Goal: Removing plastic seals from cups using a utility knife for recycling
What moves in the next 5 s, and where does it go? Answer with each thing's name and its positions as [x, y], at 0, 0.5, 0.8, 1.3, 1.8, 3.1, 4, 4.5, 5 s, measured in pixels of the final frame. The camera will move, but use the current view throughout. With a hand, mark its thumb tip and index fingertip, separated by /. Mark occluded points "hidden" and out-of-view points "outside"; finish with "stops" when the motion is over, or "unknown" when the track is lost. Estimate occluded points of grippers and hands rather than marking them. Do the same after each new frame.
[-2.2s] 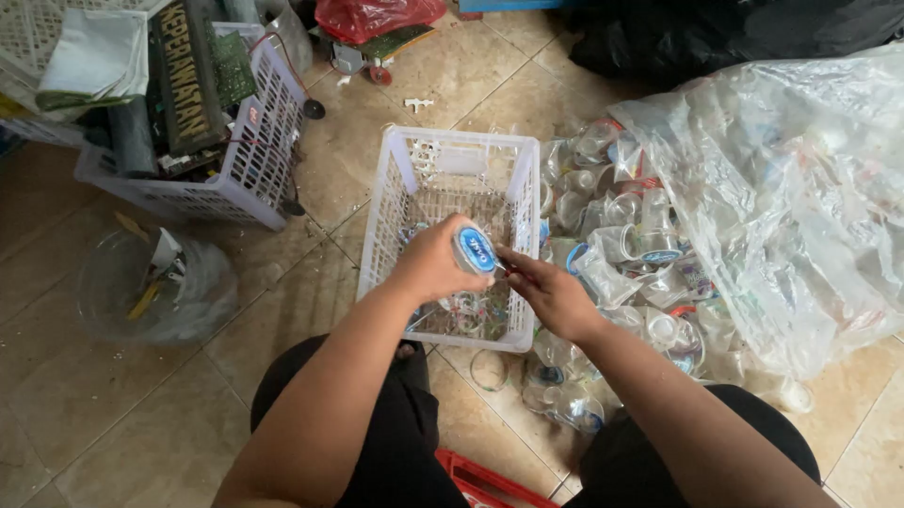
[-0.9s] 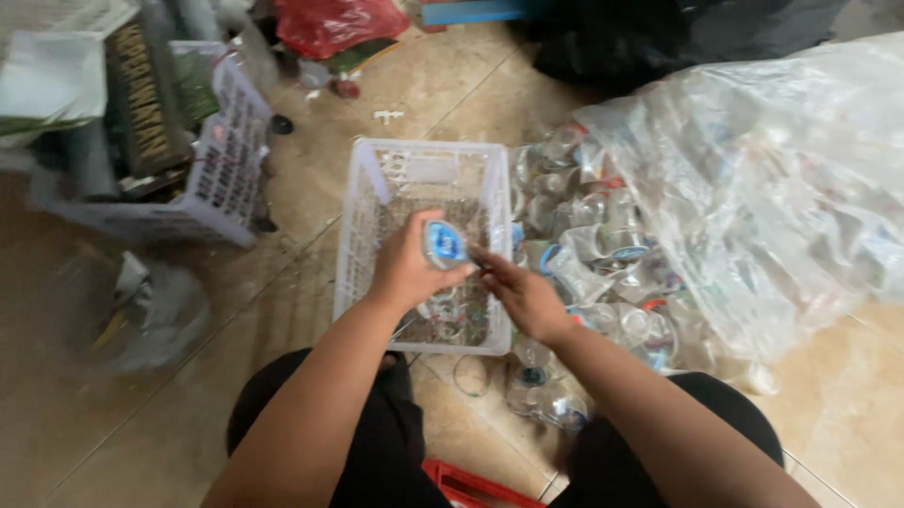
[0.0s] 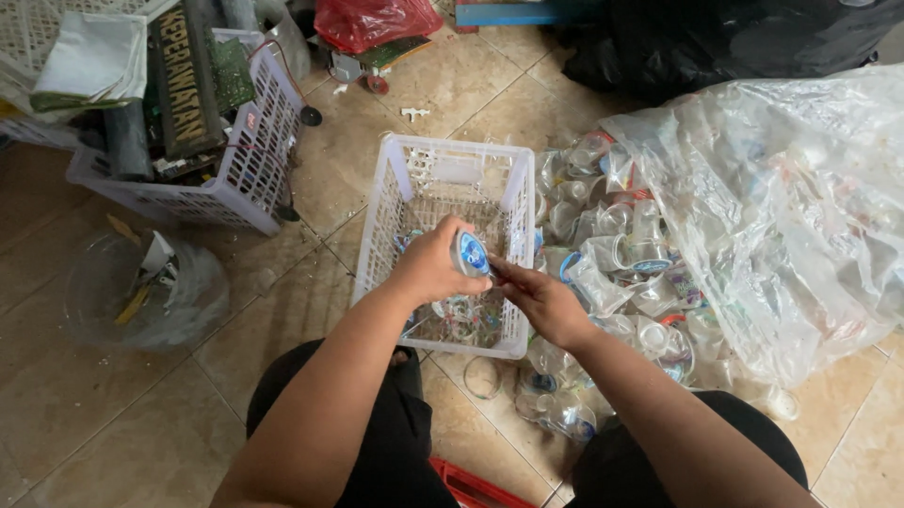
clear plastic cup: [462, 260] [453, 275] [448, 291] [466, 254] [462, 263] [457, 262] [435, 292] [460, 236] [459, 291]
blue printed cup seal: [473, 254] [474, 256] [474, 265] [481, 248] [484, 252] [478, 258] [534, 222] [497, 259] [476, 263]
red utility knife: [508, 279] [511, 281] [511, 288] [514, 288] [523, 281] [515, 286] [551, 260] [540, 315] [523, 300]
left hand: [488, 291]/[468, 234] [488, 288]/[473, 241] [479, 296]/[473, 252] [504, 286]/[460, 214] [472, 296]/[465, 234] [482, 287]/[465, 232] [456, 285]/[468, 248] [483, 277]/[459, 200] [465, 325]/[481, 254]
right hand: [499, 292]/[490, 264] [507, 286]/[491, 255] [507, 291]/[492, 262] [511, 278]/[499, 263] [522, 275]/[510, 260] [507, 283]/[494, 254] [550, 247]/[537, 231] [514, 271]/[500, 266] [508, 288]/[496, 266]

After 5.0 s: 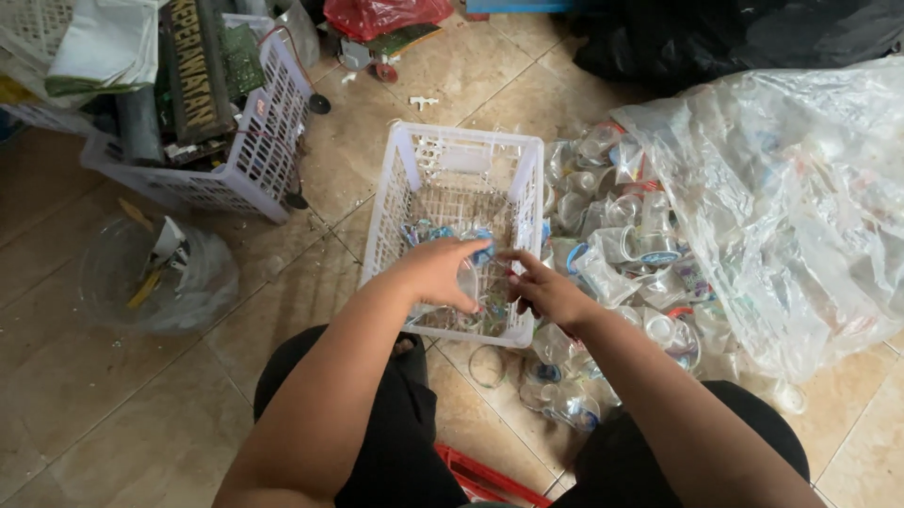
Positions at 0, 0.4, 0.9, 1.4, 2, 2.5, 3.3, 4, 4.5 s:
clear plastic cup: [465, 281] [476, 240] [496, 248] [500, 250] [498, 250] [507, 251] [484, 257] [467, 308] [475, 308]
red utility knife: [528, 291] [535, 280] [550, 267] [558, 266] [561, 266] [567, 276] [606, 271] [544, 267] [605, 232]
left hand: [470, 315]/[487, 244] [493, 247]/[461, 194] [488, 227]/[469, 224] [490, 224]/[472, 227] [470, 231]/[477, 246] [492, 245]/[490, 233] [487, 260]/[474, 258] [483, 326]/[475, 328] [464, 253]/[459, 235]
right hand: [513, 278]/[502, 257] [496, 283]/[502, 249] [514, 264]/[522, 257] [527, 258]/[532, 246] [523, 265]/[538, 245] [536, 253]/[542, 257] [579, 248]/[577, 242] [536, 279]/[538, 263] [587, 244]/[590, 238]

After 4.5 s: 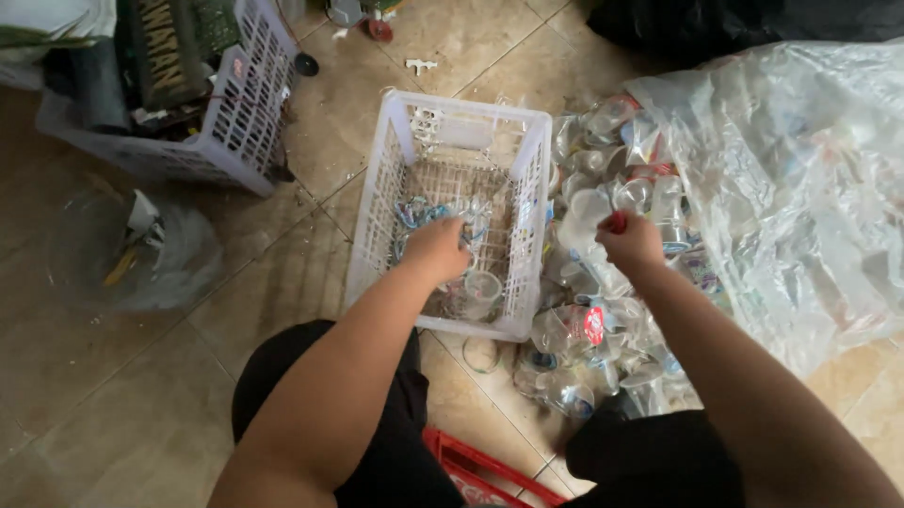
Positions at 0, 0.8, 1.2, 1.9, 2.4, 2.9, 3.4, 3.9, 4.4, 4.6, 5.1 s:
red utility knife: [617, 223] [508, 325] [518, 286] [505, 284] [506, 287] [513, 269] [514, 266] [524, 260] [511, 279] stops
clear plastic cup: [583, 220] [445, 250] [451, 262] [458, 266] [451, 282] [463, 243] [462, 240] [461, 266] [446, 233] [450, 228] [457, 229]
shallow lavender plastic basket: [453, 214] [453, 221] [433, 243] stops
left hand: [464, 249]/[459, 226] [461, 291]/[439, 218] [455, 303]/[450, 237] [463, 307]/[459, 254] [460, 306]/[464, 260] [463, 252]/[474, 219] [461, 267]/[459, 264] [450, 283]/[452, 285] [436, 263]/[429, 258] [437, 258]/[430, 257] [455, 253]/[448, 263]
right hand: [597, 235]/[600, 229] [500, 344]/[503, 327] [511, 289]/[501, 274] [497, 294]/[485, 255] [492, 293]/[476, 257] [504, 278]/[498, 250] [508, 274]/[497, 248] [518, 257]/[513, 235] [505, 265]/[489, 240] [504, 269]/[491, 230] [490, 275]/[488, 233]

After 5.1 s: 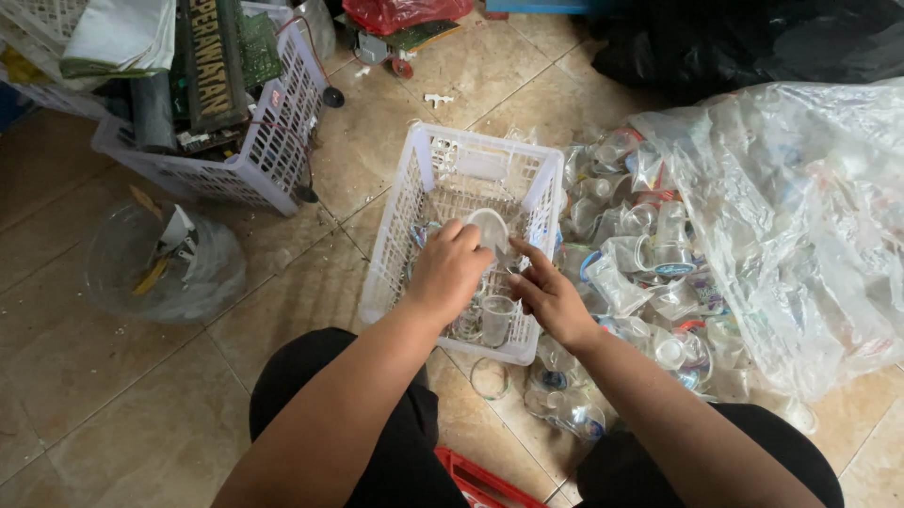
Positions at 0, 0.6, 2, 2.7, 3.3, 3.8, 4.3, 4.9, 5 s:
red utility knife: [530, 282] [526, 280] [528, 286] [525, 290] [523, 290] [542, 271] [559, 289] [559, 301] [556, 293]
clear plastic cup: [486, 234] [487, 236] [477, 280] [472, 288] [473, 284] [489, 271] [484, 266] [489, 252] [495, 261]
left hand: [484, 257]/[478, 265] [493, 259]/[480, 269] [477, 257]/[476, 252] [479, 258]/[475, 256] [480, 262]/[474, 257] [488, 264]/[482, 260] [473, 253]/[473, 249] [478, 269]/[469, 265] [484, 283]/[477, 275]
right hand: [515, 279]/[512, 241] [521, 273]/[512, 243] [515, 291]/[504, 251] [521, 291]/[501, 261] [516, 290]/[498, 264] [534, 269]/[527, 244] [545, 260]/[531, 231] [537, 257]/[528, 240] [522, 272]/[520, 251]

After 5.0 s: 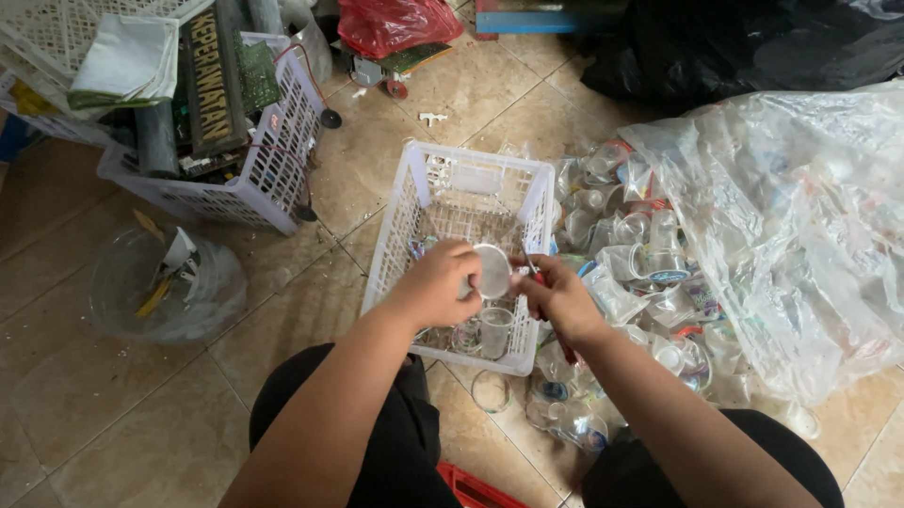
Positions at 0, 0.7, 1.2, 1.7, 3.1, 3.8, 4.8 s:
red utility knife: [548, 301] [547, 306] [526, 298] [521, 302] [524, 297] [516, 288] [543, 328]
clear plastic cup: [487, 271] [497, 275] [484, 279] [483, 289] [487, 284] [489, 283] [475, 319]
left hand: [477, 293]/[469, 286] [481, 267]/[478, 244] [470, 263]/[465, 250] [472, 273]/[465, 249] [472, 269]/[477, 261] [473, 272]/[476, 271] [475, 277]/[472, 271]
right hand: [514, 281]/[512, 261] [514, 283]/[522, 281] [516, 284]/[506, 249] [510, 286]/[494, 263] [514, 282]/[498, 256] [515, 282]/[499, 264] [511, 305]/[488, 281]

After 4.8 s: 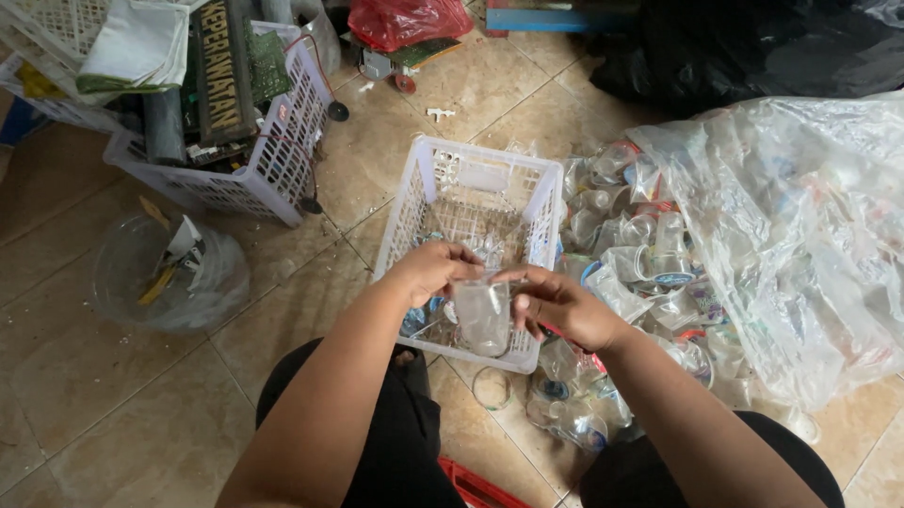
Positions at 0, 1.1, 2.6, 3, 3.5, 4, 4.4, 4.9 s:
red utility knife: [551, 323] [531, 290] [549, 308] [553, 307] [517, 294] [513, 286] [520, 294] [522, 295]
clear plastic cup: [482, 313] [474, 296] [490, 263] [465, 237] [476, 241] [475, 240] [473, 241] [475, 249]
left hand: [483, 272]/[480, 266] [482, 248]/[485, 261] [507, 277]/[497, 222] [445, 235]/[444, 214] [463, 253]/[457, 247] [458, 253]/[450, 246] [457, 249]/[451, 243] [459, 258]/[452, 253]
right hand: [519, 300]/[497, 276] [529, 278]/[510, 257] [535, 266]/[519, 245] [541, 263]/[525, 241] [498, 292]/[501, 260] stops

